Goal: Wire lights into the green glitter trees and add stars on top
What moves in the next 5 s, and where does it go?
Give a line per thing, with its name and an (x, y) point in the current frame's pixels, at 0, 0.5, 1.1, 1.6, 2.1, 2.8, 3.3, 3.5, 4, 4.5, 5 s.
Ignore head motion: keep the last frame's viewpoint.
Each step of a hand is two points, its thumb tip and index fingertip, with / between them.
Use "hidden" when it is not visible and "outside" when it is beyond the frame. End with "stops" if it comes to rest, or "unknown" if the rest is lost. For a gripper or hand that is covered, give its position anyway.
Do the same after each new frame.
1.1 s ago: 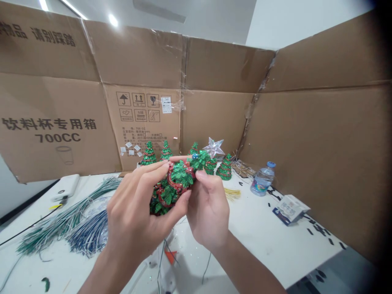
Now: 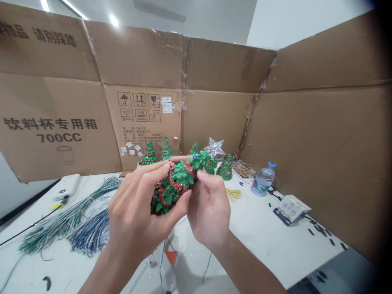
green glitter tree with star and wires: (177, 181) (177, 181) (177, 181) (176, 181) (177, 181) (176, 181) (175, 180) (175, 179) (172, 177) (129, 164) (104, 191)
left hand: (181, 188)/(174, 169) (181, 188)/(173, 169) (180, 188)/(173, 170) (181, 187)/(173, 169) (181, 188)/(173, 170) (182, 188)/(172, 170) (180, 186)/(169, 169) (179, 186)/(170, 168) (178, 184)/(168, 166) (142, 167)/(125, 154) (115, 193)/(98, 181)
right hand: (195, 168)/(180, 150) (194, 166)/(180, 151) (194, 168)/(180, 151) (193, 169)/(180, 150) (195, 168)/(179, 150) (194, 170)/(179, 151) (192, 170)/(177, 158) (192, 168)/(178, 158) (194, 167)/(172, 156) (180, 194)/(185, 205) (165, 264)/(174, 256)

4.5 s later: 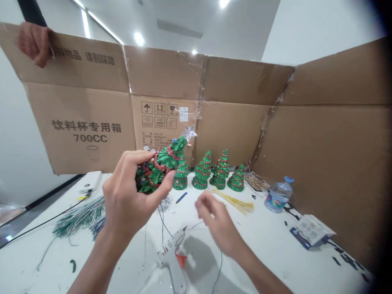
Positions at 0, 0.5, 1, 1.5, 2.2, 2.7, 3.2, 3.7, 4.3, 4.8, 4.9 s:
green glitter tree with star and wires: (159, 167) (131, 188) (124, 201) (134, 208) (140, 212) (140, 213) (140, 213) (140, 212) (133, 198) (154, 170) (160, 169)
white hot glue gun with orange trigger: (172, 254) (171, 256) (186, 243) (186, 239) (176, 233) (174, 232) (174, 232) (174, 233) (177, 247) (171, 248) (171, 248)
left hand: (168, 170)/(157, 158) (138, 191)/(128, 179) (130, 203)/(119, 195) (140, 211)/(130, 203) (146, 216)/(136, 205) (147, 215)/(137, 204) (147, 216)/(137, 205) (147, 215)/(138, 204) (142, 197)/(132, 189) (164, 173)/(152, 160) (169, 174)/(158, 161)
right hand: (196, 199)/(200, 211) (175, 268)/(184, 261) (191, 244)/(193, 238) (181, 239)/(176, 243) (171, 235)/(165, 249) (171, 235)/(166, 248) (171, 236)/(165, 255) (171, 239)/(164, 246) (182, 253)/(183, 249) (178, 233)/(177, 232) (194, 193)/(189, 191)

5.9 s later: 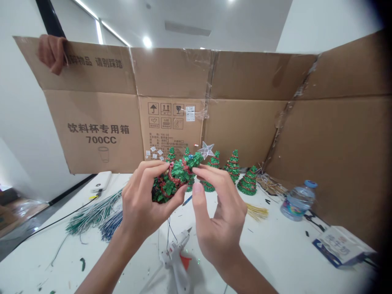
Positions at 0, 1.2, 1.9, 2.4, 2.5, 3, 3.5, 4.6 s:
green glitter tree with star and wires: (175, 177) (175, 178) (175, 178) (178, 182) (178, 182) (177, 180) (186, 185) (201, 176)
left hand: (182, 181)/(170, 168) (181, 182)/(170, 169) (182, 185)/(171, 171) (184, 187)/(177, 173) (185, 186)/(177, 173) (183, 185)/(174, 172) (190, 190)/(182, 175) (188, 194)/(190, 197)
right hand: (199, 186)/(193, 174) (199, 185)/(190, 176) (199, 189)/(193, 176) (203, 181)/(196, 177) (203, 180)/(197, 177) (201, 186)/(200, 179) (204, 176)/(181, 166) (221, 162)/(220, 157)

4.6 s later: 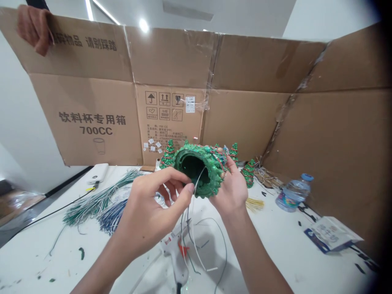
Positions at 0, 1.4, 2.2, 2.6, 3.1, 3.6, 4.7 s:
green glitter tree with star and wires: (202, 168) (202, 169) (202, 170) (201, 172) (198, 175) (198, 177) (202, 179)
left hand: (189, 186)/(191, 189) (188, 189)/(189, 188) (192, 186)/(188, 171) (193, 187)/(191, 179) (194, 186)/(195, 169) (190, 191)/(192, 173) (156, 166)/(180, 173)
right hand: (222, 154)/(222, 148) (230, 154)/(223, 143) (241, 159)/(227, 153) (243, 160)/(228, 156) (244, 161)/(235, 166) (246, 160)/(230, 160) (252, 163)/(232, 156)

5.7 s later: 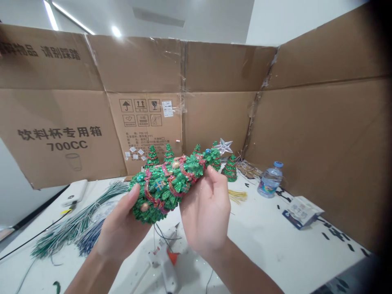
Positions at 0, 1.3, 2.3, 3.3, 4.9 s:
green glitter tree with star and wires: (170, 183) (193, 164) (190, 166) (189, 168) (170, 183)
left hand: (136, 178)/(159, 175) (171, 191)/(169, 192) (177, 193)/(174, 200) (175, 193)/(172, 199) (167, 195)/(162, 201)
right hand: (207, 162)/(190, 159) (218, 150)/(210, 141) (211, 150)/(203, 139) (211, 151)/(203, 140) (211, 162)/(195, 158)

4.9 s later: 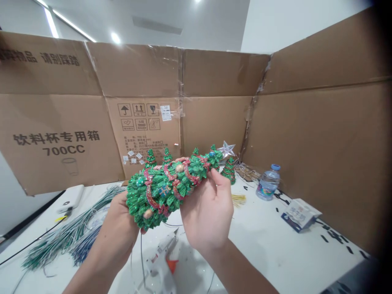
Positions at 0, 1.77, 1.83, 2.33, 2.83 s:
green glitter tree with star and wires: (168, 188) (163, 196) (164, 196) (169, 186) (169, 187)
left hand: (166, 200)/(161, 206) (161, 215)/(160, 206) (162, 216)/(163, 211) (166, 205)/(150, 219) (147, 194)/(144, 206)
right hand: (209, 166)/(193, 163) (202, 169)/(186, 171) (202, 169)/(186, 170) (209, 163)/(193, 162) (211, 163)/(194, 163)

